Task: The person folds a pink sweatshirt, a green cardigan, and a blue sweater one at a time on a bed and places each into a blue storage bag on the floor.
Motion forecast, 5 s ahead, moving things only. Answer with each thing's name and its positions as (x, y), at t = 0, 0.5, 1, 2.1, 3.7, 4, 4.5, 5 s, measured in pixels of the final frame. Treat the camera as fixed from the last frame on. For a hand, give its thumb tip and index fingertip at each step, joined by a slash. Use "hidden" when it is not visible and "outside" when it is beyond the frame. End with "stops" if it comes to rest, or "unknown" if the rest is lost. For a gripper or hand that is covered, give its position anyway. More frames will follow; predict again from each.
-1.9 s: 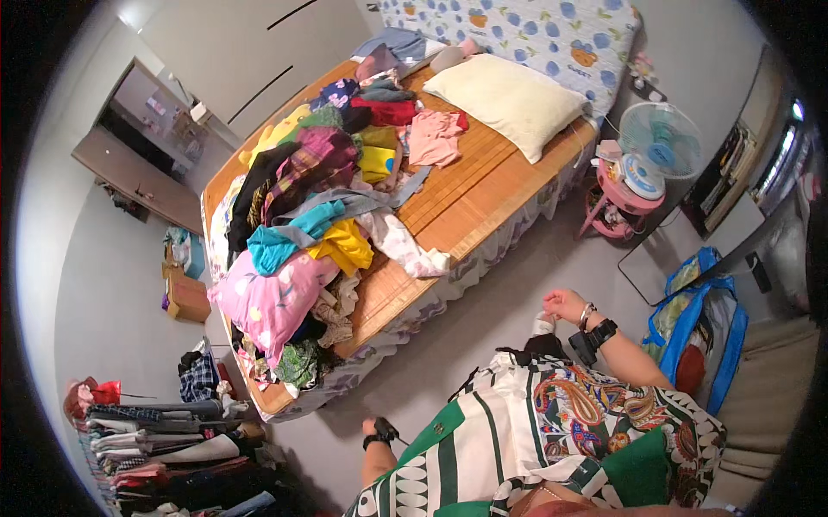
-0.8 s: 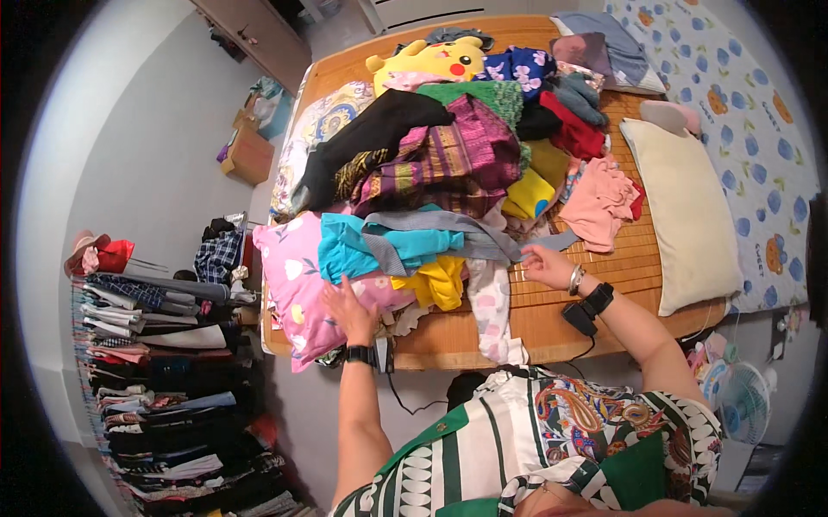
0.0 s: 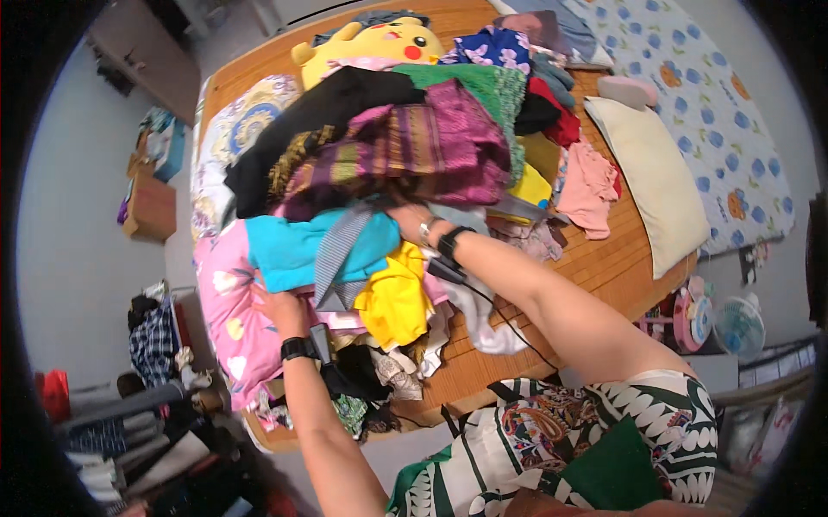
pink sweatshirt: (587, 189) (587, 189) (587, 189) (582, 281) (698, 313) (672, 277) (628, 281) (663, 337)
pile of mixed clothes: (362, 207) (355, 219) (375, 218) stops
left hand: (299, 290)/(273, 264) (279, 304)/(264, 290) (397, 375)/(380, 362) (534, 295)/(527, 287) (685, 336)/(692, 308) (669, 273)/(667, 263) (650, 346)/(648, 337) (643, 354)/(655, 306)
right hand: (392, 218)/(380, 209) (388, 247)/(371, 222) (575, 305)/(579, 278) (628, 252)/(629, 256) (785, 331)/(790, 327) (779, 299)/(783, 296) (735, 254)/(730, 251) (731, 363)/(726, 353)

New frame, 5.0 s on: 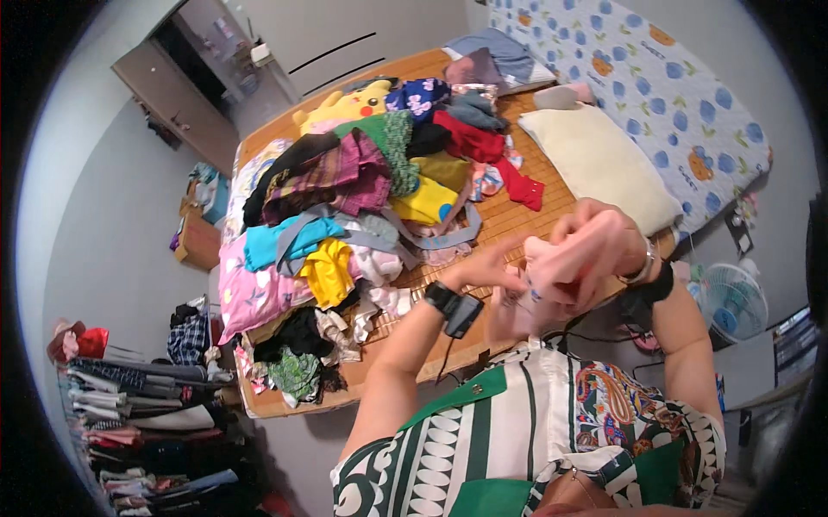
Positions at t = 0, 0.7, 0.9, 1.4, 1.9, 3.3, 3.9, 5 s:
pink sweatshirt: (565, 271) (566, 244) (539, 235) (507, 221) (496, 284) (517, 291) (559, 343) (524, 278)
left hand: (527, 287)/(536, 234) (485, 278)/(485, 286) (434, 236)/(441, 246) (396, 246)/(399, 242) (449, 335)/(443, 329) (450, 343)/(445, 331) (413, 362)/(404, 358) (461, 328)/(444, 318)
right hand: (596, 236)/(582, 227) (661, 192)/(631, 136) (656, 141)/(631, 136) (618, 196)/(608, 197) (571, 316)/(574, 318) (590, 294)/(593, 288) (677, 288)/(674, 276) (588, 323)/(593, 312)

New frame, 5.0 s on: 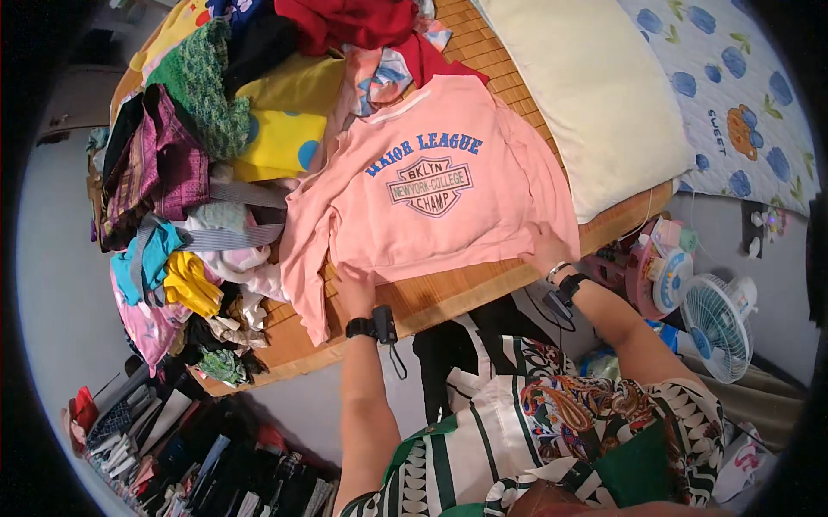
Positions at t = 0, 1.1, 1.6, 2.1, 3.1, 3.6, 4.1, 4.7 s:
pink sweatshirt: (433, 187) (428, 216) (392, 230) (416, 218) (452, 207) (460, 204) stops
left hand: (367, 271)/(343, 263) (280, 352)/(271, 348) (397, 343)/(385, 331) (399, 302)/(393, 300) (383, 204)/(371, 201) (389, 161)/(385, 163) (385, 153)/(370, 147) (400, 207)/(396, 183)
right hand: (525, 247)/(530, 231) (386, 324)/(383, 309) (361, 275)/(359, 268) (438, 101)/(451, 113) (484, 303)/(474, 286) (474, 299)/(460, 280) (467, 306)/(454, 299) (445, 250)/(430, 233)

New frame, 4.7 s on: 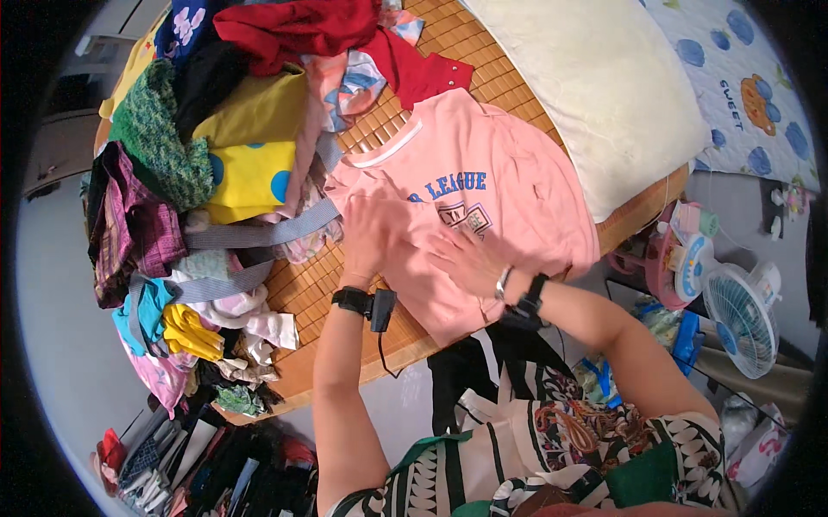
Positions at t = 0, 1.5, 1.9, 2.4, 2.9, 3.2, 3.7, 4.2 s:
pink sweatshirt: (463, 209) (473, 208) (466, 204) (498, 220) (450, 225) (429, 205) (414, 210) (421, 211)
left hand: (394, 223)/(386, 195) (553, 291)/(540, 256) (494, 284)/(499, 284) (423, 69)/(450, 74) (169, 130)/(192, 123) (465, 284)/(456, 277) (459, 311)/(448, 278) (424, 315)/(412, 284)
right hand: (451, 267)/(431, 250) (562, 269)/(544, 251) (567, 236)/(573, 232) (576, 260)/(584, 254) (493, 309)/(477, 289) (482, 262)/(478, 237) (421, 177)/(432, 160) (509, 184)/(495, 156)

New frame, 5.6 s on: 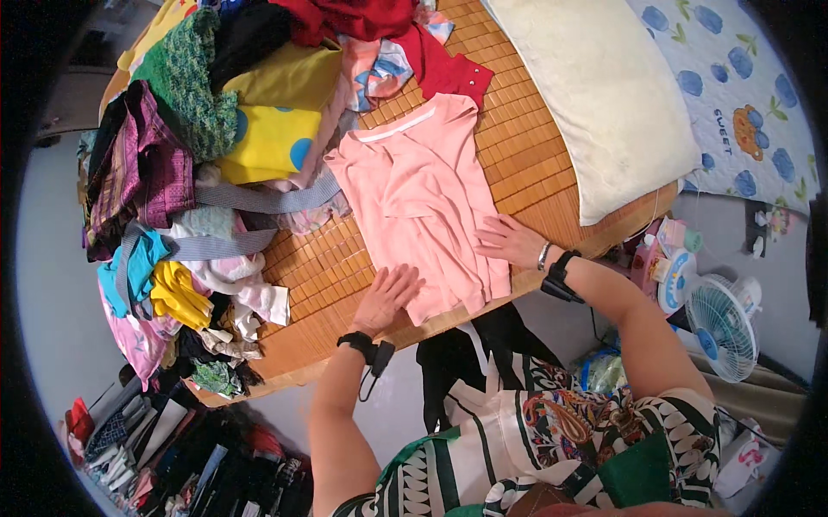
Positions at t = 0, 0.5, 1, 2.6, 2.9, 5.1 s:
pink sweatshirt: (424, 209) (455, 255) (441, 224) (474, 368) (541, 433) (609, 413)
left hand: (401, 295)/(421, 275) (415, 317)/(420, 306) (436, 279)/(418, 251) (420, 363)/(422, 364) (526, 421)/(531, 418) (606, 395)/(612, 390)
right hand: (501, 249)/(479, 244) (522, 273)/(507, 274) (485, 264)/(472, 235) (505, 403)/(504, 398) (541, 457)/(543, 451) (564, 435)/(563, 433)

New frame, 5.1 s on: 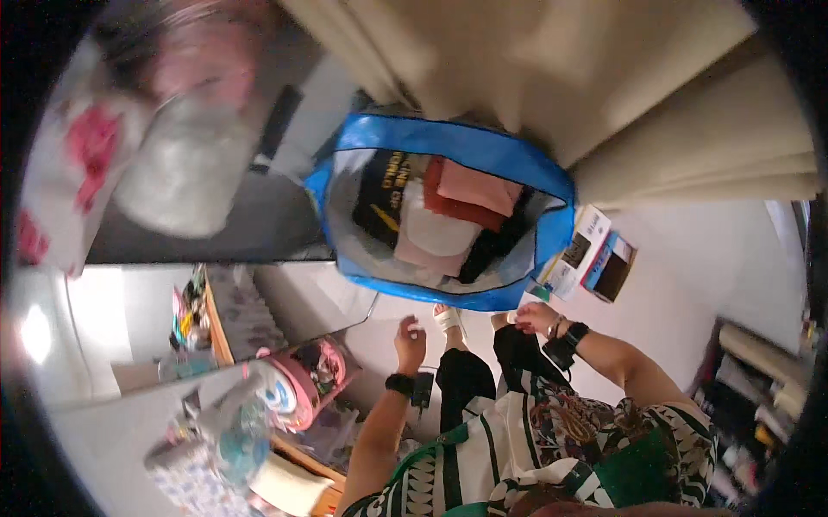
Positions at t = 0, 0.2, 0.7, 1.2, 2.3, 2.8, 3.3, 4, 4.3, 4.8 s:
left hand: (423, 321)/(415, 309) (421, 390)/(414, 384) (452, 459)/(443, 453) (567, 492)/(572, 490) outside outside outside outside outside outside
right hand: (519, 312)/(519, 310) (507, 324)/(506, 321) (448, 357)/(445, 353) (448, 487)/(447, 483) (373, 493)/(374, 491) (392, 465)/(394, 462) (386, 482)/(387, 477) outside outside outside

